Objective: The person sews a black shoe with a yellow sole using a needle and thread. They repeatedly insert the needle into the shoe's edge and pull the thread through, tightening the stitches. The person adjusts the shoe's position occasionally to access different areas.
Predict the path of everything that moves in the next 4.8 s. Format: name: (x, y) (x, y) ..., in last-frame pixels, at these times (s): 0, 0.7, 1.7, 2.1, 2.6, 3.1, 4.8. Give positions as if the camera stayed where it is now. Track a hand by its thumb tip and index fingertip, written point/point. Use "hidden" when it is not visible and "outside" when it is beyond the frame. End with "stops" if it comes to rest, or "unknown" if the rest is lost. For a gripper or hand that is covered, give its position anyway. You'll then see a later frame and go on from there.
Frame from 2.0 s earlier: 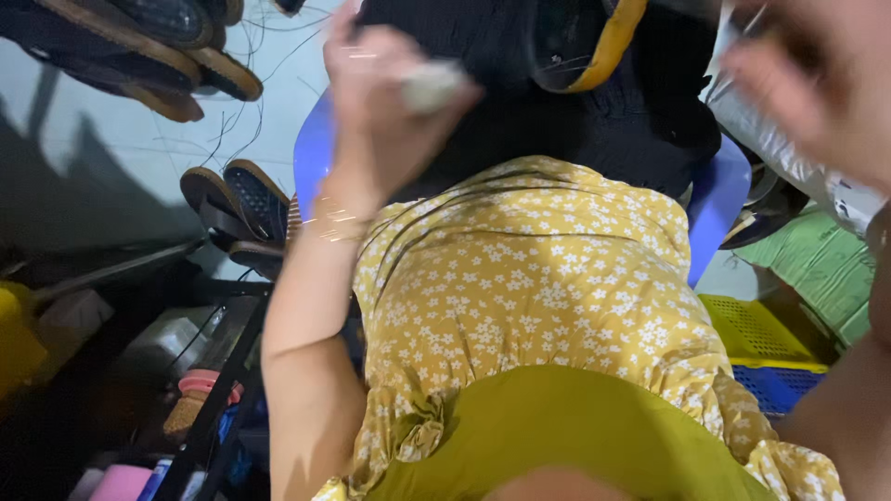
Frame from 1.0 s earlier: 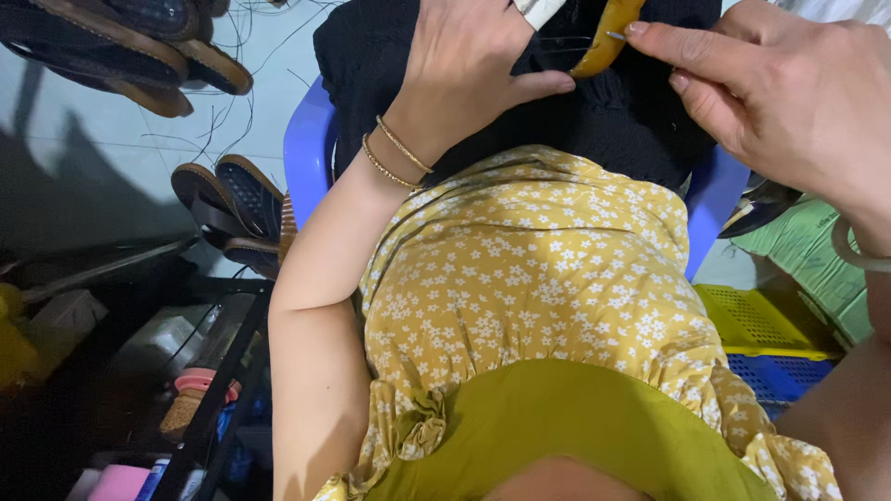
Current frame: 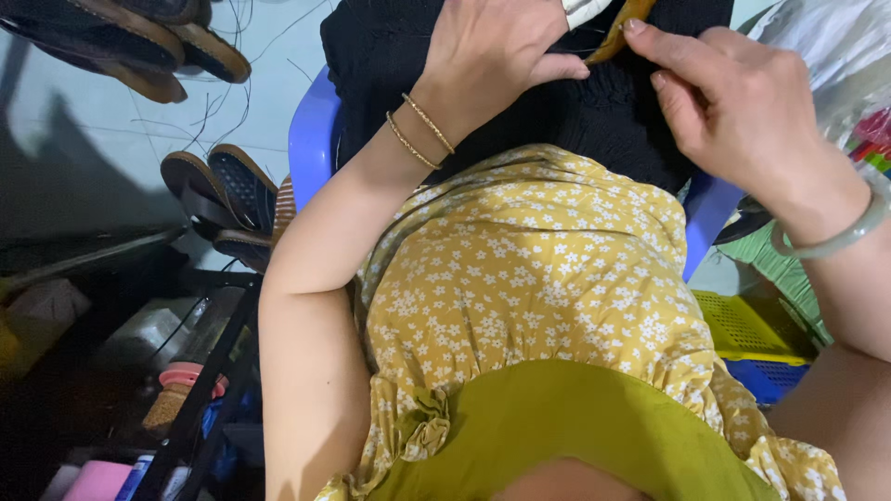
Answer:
black shoe with yellow sole: (599, 25) (638, 38) (626, 44) (620, 46) (620, 45) (608, 48) (608, 48)
wooden-handled sewing awl: (660, 50) (668, 64) (804, 124) (811, 128) (843, 165) (744, 96) (735, 160)
black sewing thread: hidden hidden (682, 65) (682, 66) (696, 83) (663, 79) (658, 92)
left hand: (590, 78)/(537, 41) (597, 116)/(627, 84) (620, 55)/(562, 64) (617, 59)/(549, 46) (614, 57)/(561, 45) (576, 44)/(501, 59) unknown
right hand: (665, 79)/(636, 39) (670, 97)/(672, 8) (782, 134)/(733, 92) (778, 133)/(745, 91) (800, 170)/(771, 129) (715, 73)/(712, 90) (815, 70)/(801, 124)

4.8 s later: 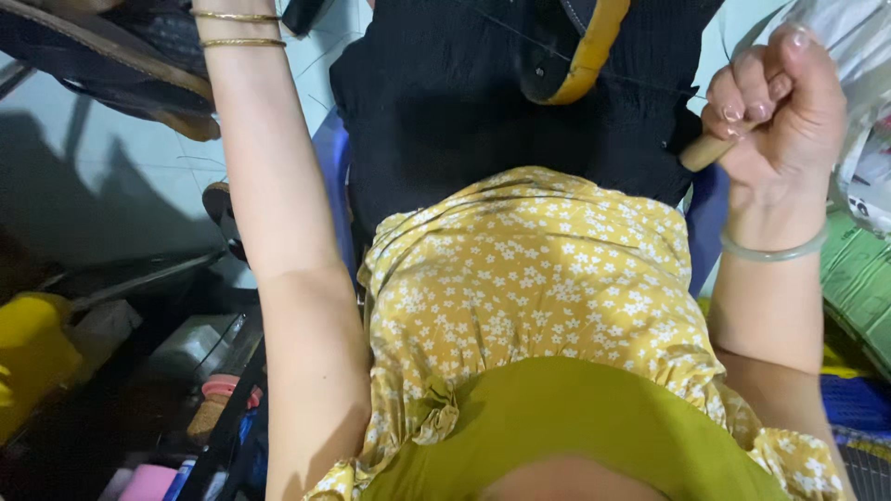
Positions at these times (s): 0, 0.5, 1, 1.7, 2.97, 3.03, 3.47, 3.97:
black shoe with yellow sole: (571, 47) (571, 47) (571, 47) (581, 27) (578, 41) (579, 41) (596, 42) (568, 33)
wooden-handled sewing awl: (718, 142) (677, 90) (630, 32) hidden (635, 44) (653, 49) (684, 61) (723, 75)
black sewing thread: (633, 81) (591, 59) (542, 35) hidden hidden hidden hidden hidden
right hand: (788, 43)/(783, 99) (813, 33)/(797, 57) (650, 79)/(627, 18) (651, 72)/(629, 16) (640, 72)/(632, 13) (661, 74)/(637, 10) (802, 128)/(756, 94) (647, 115)/(692, 58)

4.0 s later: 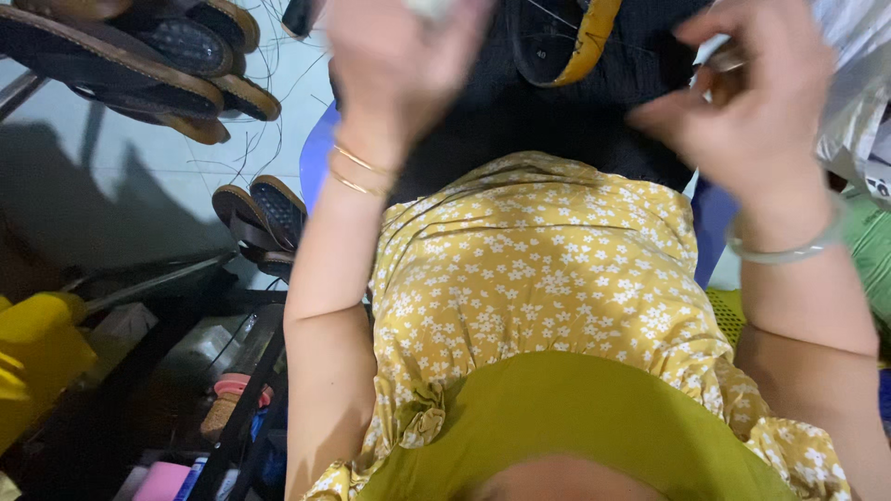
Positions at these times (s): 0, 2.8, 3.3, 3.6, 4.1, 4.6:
black shoe with yellow sole: (565, 38) (565, 38) (565, 38) (565, 38) (571, 16) (571, 13)
wooden-handled sewing awl: (721, 67) hidden hidden (624, 28) (624, 8) hidden
black sewing thread: hidden (500, 18) (425, 9) (438, 48) (549, 24) hidden
left hand: (520, 25)/(457, 44) outside (261, 18)/(277, 41) (63, 50)/(43, 49) (564, 83)/(503, 35) (576, 70)/outside
right hand: (643, 110)/(688, 50) outside/(848, 0) unknown

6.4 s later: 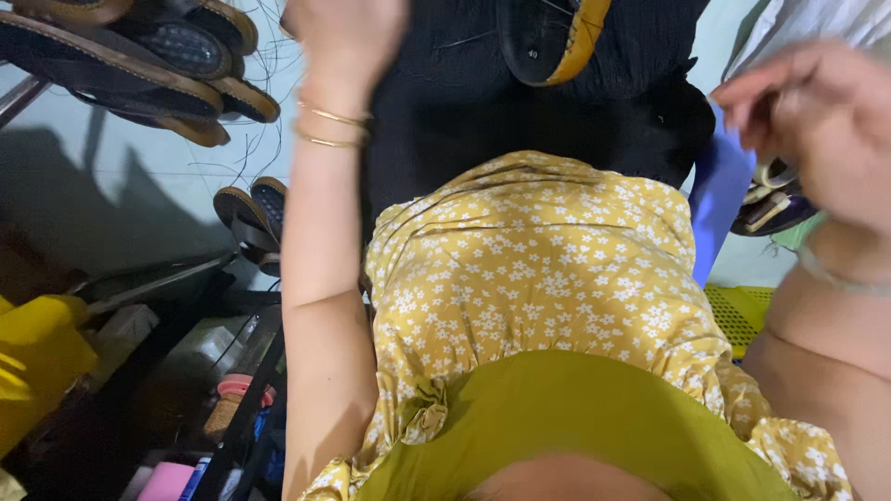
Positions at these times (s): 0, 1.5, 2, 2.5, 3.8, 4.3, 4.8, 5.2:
black shoe with yellow sole: (551, 38) (551, 38) (551, 38) (551, 38) (562, 17) (554, 28) (543, 43) (543, 43)
wooden-handled sewing awl: (768, 104) (775, 21) hidden hidden (663, 23) (639, 9) (633, 11) (635, 19)
black sewing thread: (557, 14) hidden hidden (454, 15) hidden hidden hidden (544, 15)
right hand: (785, 84)/(733, 102) (695, 22)/(694, 17) unknown

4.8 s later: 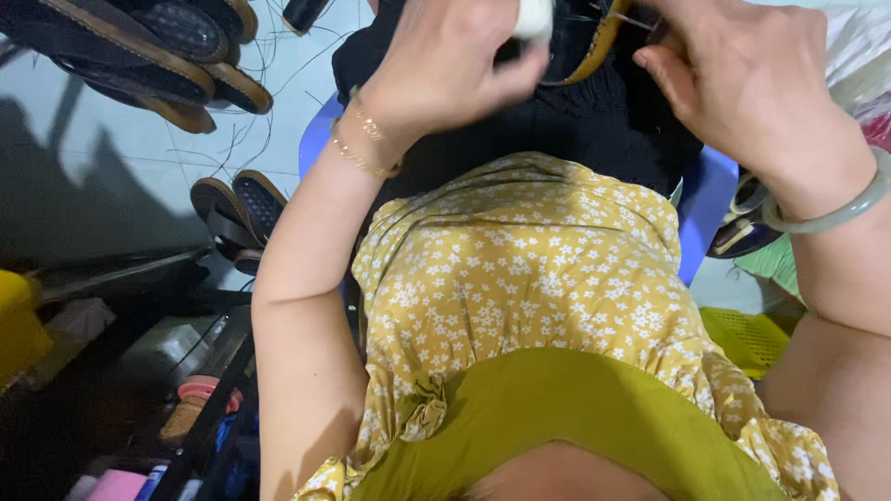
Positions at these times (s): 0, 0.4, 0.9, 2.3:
wooden-handled sewing awl: (657, 29) (656, 38) (652, 44) (723, 75)
black sewing thread: hidden (595, 16) (555, 32) (618, 39)
left hand: (544, 75)/(542, 60) (580, 104)/(552, 100) (575, 69)/(560, 41) unknown
right hand: (647, 59)/(657, 20) (635, 67)/(674, 32) (631, 57)/(656, 57) (711, 78)/(690, 63)

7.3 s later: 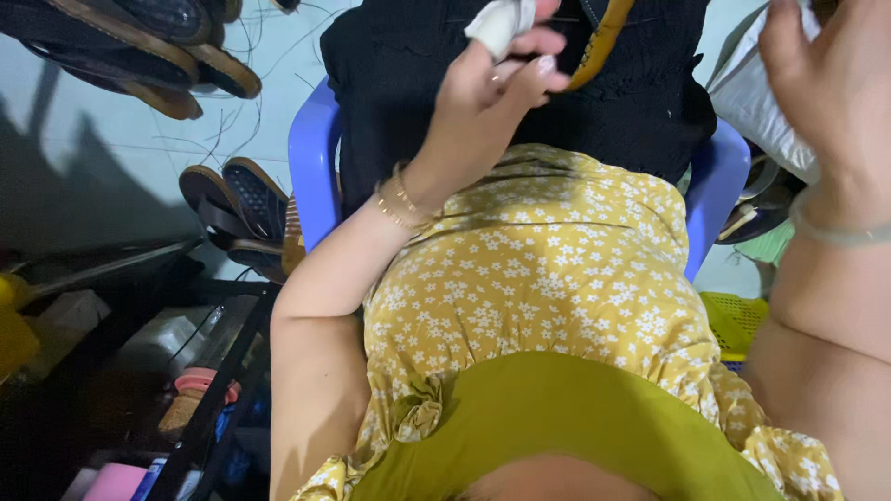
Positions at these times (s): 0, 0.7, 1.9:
left hand: (546, 72)/(547, 21) (577, 70)/(589, 39) (570, 74)/(577, 35)
right hand: (792, 6)/(799, 32) (665, 83)/(638, 24) (654, 70)/(619, 32)

